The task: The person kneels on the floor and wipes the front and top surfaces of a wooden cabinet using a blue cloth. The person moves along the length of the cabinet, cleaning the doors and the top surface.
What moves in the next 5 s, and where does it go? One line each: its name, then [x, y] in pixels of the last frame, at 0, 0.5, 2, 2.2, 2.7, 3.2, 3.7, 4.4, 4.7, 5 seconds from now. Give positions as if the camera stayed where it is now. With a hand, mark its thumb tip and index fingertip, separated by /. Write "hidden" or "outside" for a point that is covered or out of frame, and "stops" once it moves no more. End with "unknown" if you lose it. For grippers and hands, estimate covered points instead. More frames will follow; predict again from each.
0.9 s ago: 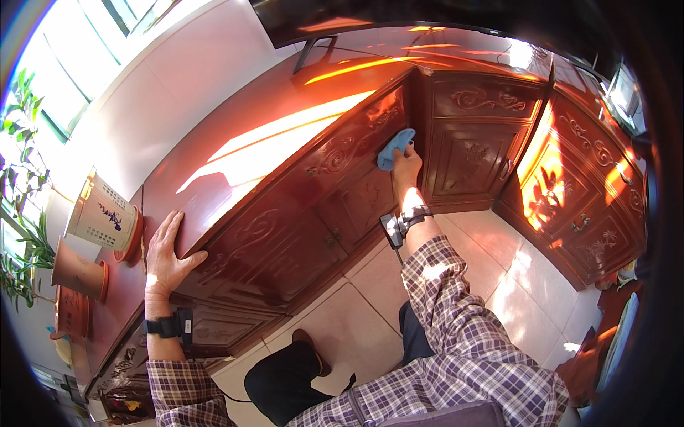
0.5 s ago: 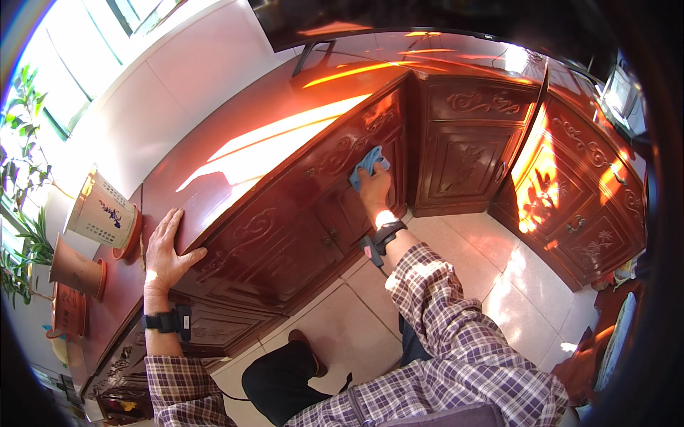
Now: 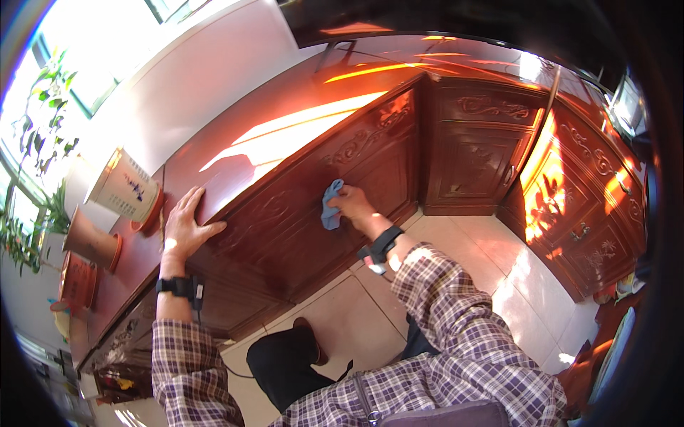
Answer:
blue cloth: [331, 204] [361, 240] [347, 271] [346, 271] [345, 265] [338, 289] [338, 290] [352, 290] [343, 288] [313, 272]
left hand: [222, 227]/[200, 188] [270, 249]/[236, 208] [335, 278]/[329, 259] [331, 279]/[327, 266] [331, 280]/[328, 272] [325, 284]/[327, 276] [322, 281]/[323, 274] [357, 307]/[341, 268] [345, 294]/[338, 272] [314, 277]/[312, 275]
right hand: [328, 201]/[328, 196] [384, 230]/[365, 224] [360, 265]/[354, 255] [359, 269]/[355, 257] [361, 266]/[355, 254] [357, 282]/[347, 261] [349, 282]/[350, 254] [346, 283]/[345, 284] [346, 274]/[348, 271] [340, 279]/[337, 280]

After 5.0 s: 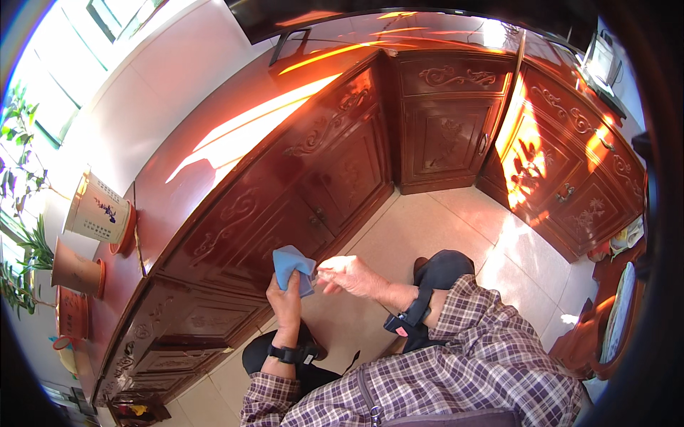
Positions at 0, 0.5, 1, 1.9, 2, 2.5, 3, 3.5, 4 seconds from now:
blue cloth: [293, 268] [324, 279] [325, 285] [391, 113] [383, 114] [388, 156] [361, 153] [381, 165] [382, 202]
left hand: [295, 273]/[293, 271] [321, 292]/[324, 276] [311, 305]/[326, 283] [195, 235]/[184, 187] [194, 238]/[183, 189] [206, 229]/[181, 188] [206, 227]/[182, 187] [202, 232]/[177, 191] [200, 233]/[170, 202]
right hand: [319, 272]/[318, 273] [339, 235]/[326, 271] [324, 274]/[317, 275] [394, 118]/[394, 105] [384, 123]/[384, 107] [386, 160]/[386, 149] [360, 167]/[360, 155] [379, 171]/[381, 161] [378, 200]/[382, 199]

